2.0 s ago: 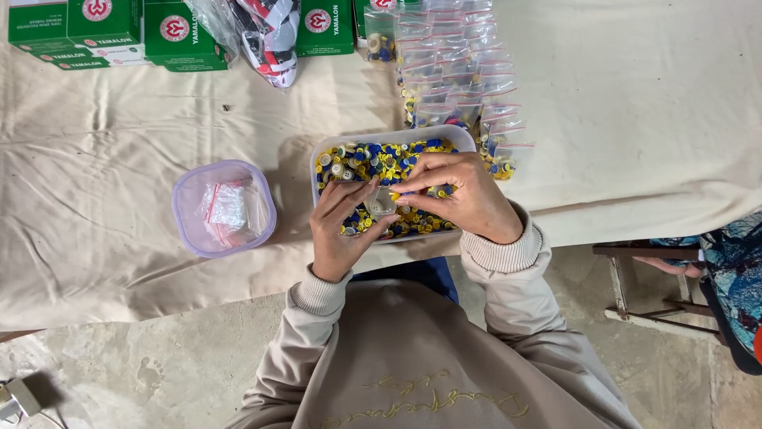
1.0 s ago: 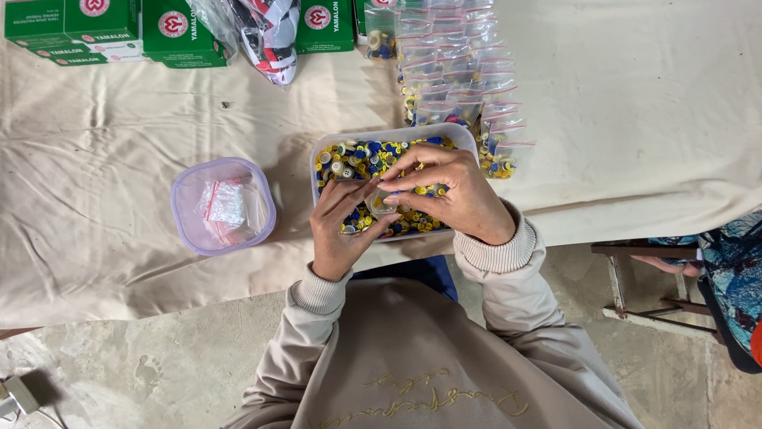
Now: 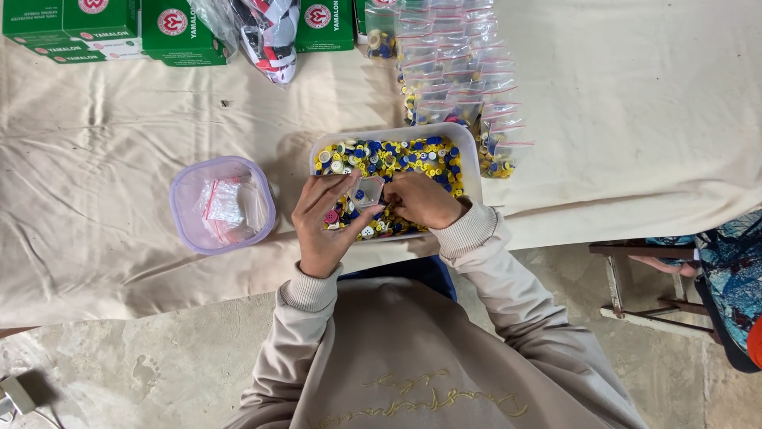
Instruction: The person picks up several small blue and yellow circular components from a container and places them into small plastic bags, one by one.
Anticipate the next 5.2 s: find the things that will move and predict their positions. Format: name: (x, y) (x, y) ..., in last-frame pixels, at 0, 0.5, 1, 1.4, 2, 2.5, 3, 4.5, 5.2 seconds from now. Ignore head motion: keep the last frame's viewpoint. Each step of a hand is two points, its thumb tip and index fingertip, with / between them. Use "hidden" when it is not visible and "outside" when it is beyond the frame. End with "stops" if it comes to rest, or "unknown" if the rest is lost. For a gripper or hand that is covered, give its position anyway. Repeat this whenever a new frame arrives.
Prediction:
small clear zip bag of buttons: (368, 193) (369, 193) (384, 199) (386, 200) (386, 201) (383, 200) (367, 191) (384, 200) (382, 199)
left hand: (379, 203)/(358, 173) (379, 204)/(359, 176) (397, 208)/(382, 179) (397, 209)/(381, 180) (396, 209)/(381, 181) (395, 208)/(380, 179) (377, 200)/(357, 172) (398, 207)/(384, 178) (396, 208)/(380, 179)
right hand: (395, 207)/(386, 199) (401, 196)/(400, 190) (410, 195)/(405, 189) (408, 191)/(405, 186) (409, 188)/(405, 187) (401, 193)/(395, 190) (401, 181)/(394, 176) (402, 195)/(395, 185) (401, 191)/(392, 186)

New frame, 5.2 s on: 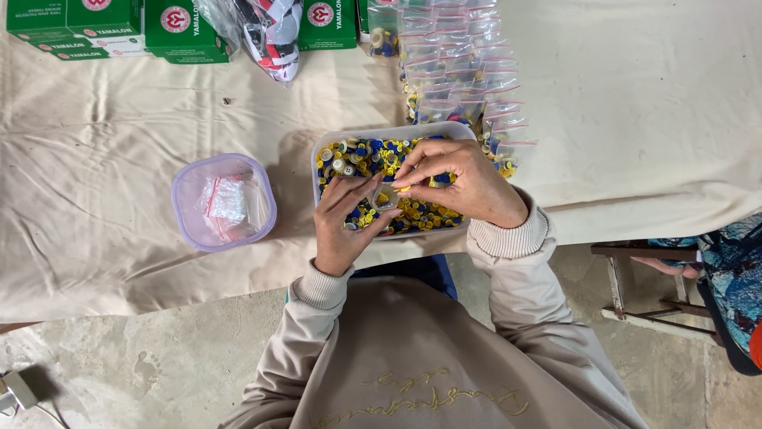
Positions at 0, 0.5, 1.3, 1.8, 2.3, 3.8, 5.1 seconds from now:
small clear zip bag of buttons: (382, 198) (382, 197) (370, 184) (377, 189) (381, 192) (374, 189) (384, 196)
left hand: (396, 206)/(380, 178) (394, 205)/(379, 180) (385, 195)/(365, 164) (388, 199)/(370, 168) (395, 201)/(380, 174) (385, 199)/(366, 170) (397, 203)/(382, 173)
right hand: (401, 190)/(392, 184) (384, 200)/(381, 182) (383, 210)/(386, 204) (406, 187)/(404, 180) (396, 183)/(393, 175) (400, 212)/(396, 209) (397, 189)/(391, 183)

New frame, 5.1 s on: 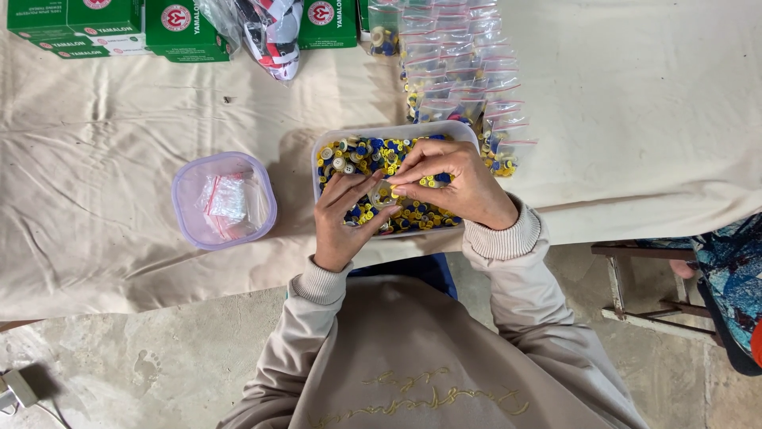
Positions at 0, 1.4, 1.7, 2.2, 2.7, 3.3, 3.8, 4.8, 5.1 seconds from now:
pinch of yellow buttons: hidden hidden hidden (409, 172) (396, 190) (391, 190) hidden hidden hidden
left hand: (396, 202)/(381, 171) (384, 196)/(366, 166) (384, 197)/(365, 166) (392, 198)/(377, 167) (397, 200)/(381, 172) (395, 200)/(382, 171) (395, 201)/(382, 172) (383, 197)/(364, 167) (385, 197)/(367, 168)
right hand: (396, 187)/(390, 181) (388, 186)/(383, 170) (384, 186)/(391, 183) (405, 181)/(399, 168) (399, 190)/(397, 183) (394, 189)/(389, 185) (393, 183)/(390, 180) (393, 209)/(393, 210) (407, 186)/(404, 183)

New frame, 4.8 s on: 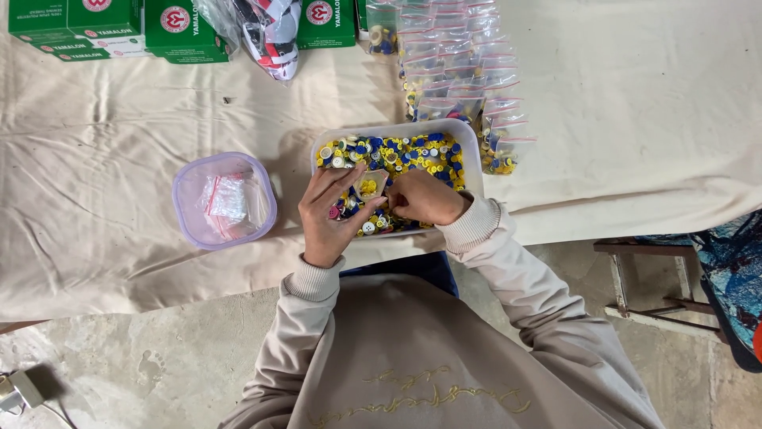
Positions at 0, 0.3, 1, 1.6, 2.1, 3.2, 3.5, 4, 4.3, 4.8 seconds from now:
left hand: (381, 196)/(362, 167) (383, 197)/(365, 167) (394, 201)/(378, 172) (378, 197)/(360, 167) (380, 197)/(362, 168) (393, 199)/(378, 170) (393, 200)/(378, 171) (393, 202)/(379, 172) (390, 200)/(375, 171) (385, 197)/(367, 167)
right hand: (392, 209)/(392, 210) (405, 185)/(402, 182) (381, 181)/(382, 179) (396, 172)/(391, 166) (385, 195)/(384, 186) (402, 184)/(393, 178) (399, 187)/(390, 182) (389, 182)/(386, 182) (398, 166)/(394, 155) (380, 207)/(382, 197)

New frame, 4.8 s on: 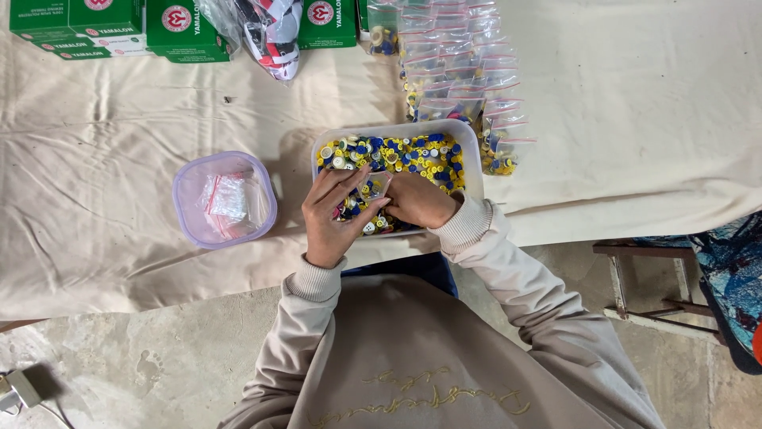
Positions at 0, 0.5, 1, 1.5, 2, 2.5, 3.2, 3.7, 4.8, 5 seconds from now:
small clear zip bag of buttons: (374, 187) (373, 187) (382, 192) (380, 192) (371, 180) (396, 162) (388, 174) (392, 171) (385, 40) (379, 35)
left hand: (385, 195)/(367, 166) (382, 197)/(364, 167) (396, 198)/(382, 169) (393, 198)/(379, 170) (391, 184)/(366, 152) (409, 185)/(391, 190) (390, 171)/(396, 169) (407, 183)/(407, 159) (288, 171)/(283, 157) (286, 173)/(280, 159)
right hand: (380, 206)/(382, 196) (389, 197)/(387, 195) (392, 188)/(382, 178) (392, 187)/(384, 177) (397, 186)/(390, 157) (403, 176)/(402, 138) (393, 167)/(391, 164) (391, 170)/(387, 165) (386, 29)/(385, 19) (377, 12)/(374, 11)

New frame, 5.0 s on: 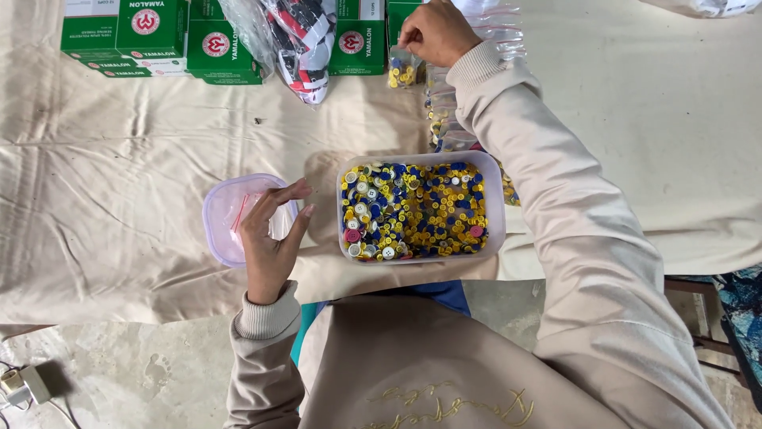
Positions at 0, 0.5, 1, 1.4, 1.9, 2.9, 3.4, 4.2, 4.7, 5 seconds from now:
empty clear zip bag: hidden hidden hidden (236, 223) (382, 225) (411, 222) (409, 217) (406, 233) (402, 231) (409, 231)
left hand: (311, 205)/(307, 191) (250, 211)/(250, 199) (238, 226)/(221, 212) (225, 218)/(221, 218) (383, 254)/(379, 254) (401, 237)/(397, 248) (401, 230)/(394, 253) (377, 232)/(373, 234) (393, 247)/(370, 216) (425, 242)/(416, 224)
right hand: (404, 46)/(401, 45) (414, 48)/(408, 47) (420, 69)/(421, 50) (447, 247)/(442, 235) (388, 268)/(387, 248) (421, 231)/(433, 238) (418, 223)/(411, 230) (427, 232)/(428, 228) (422, 240)/(429, 226) (417, 231)/(423, 225)

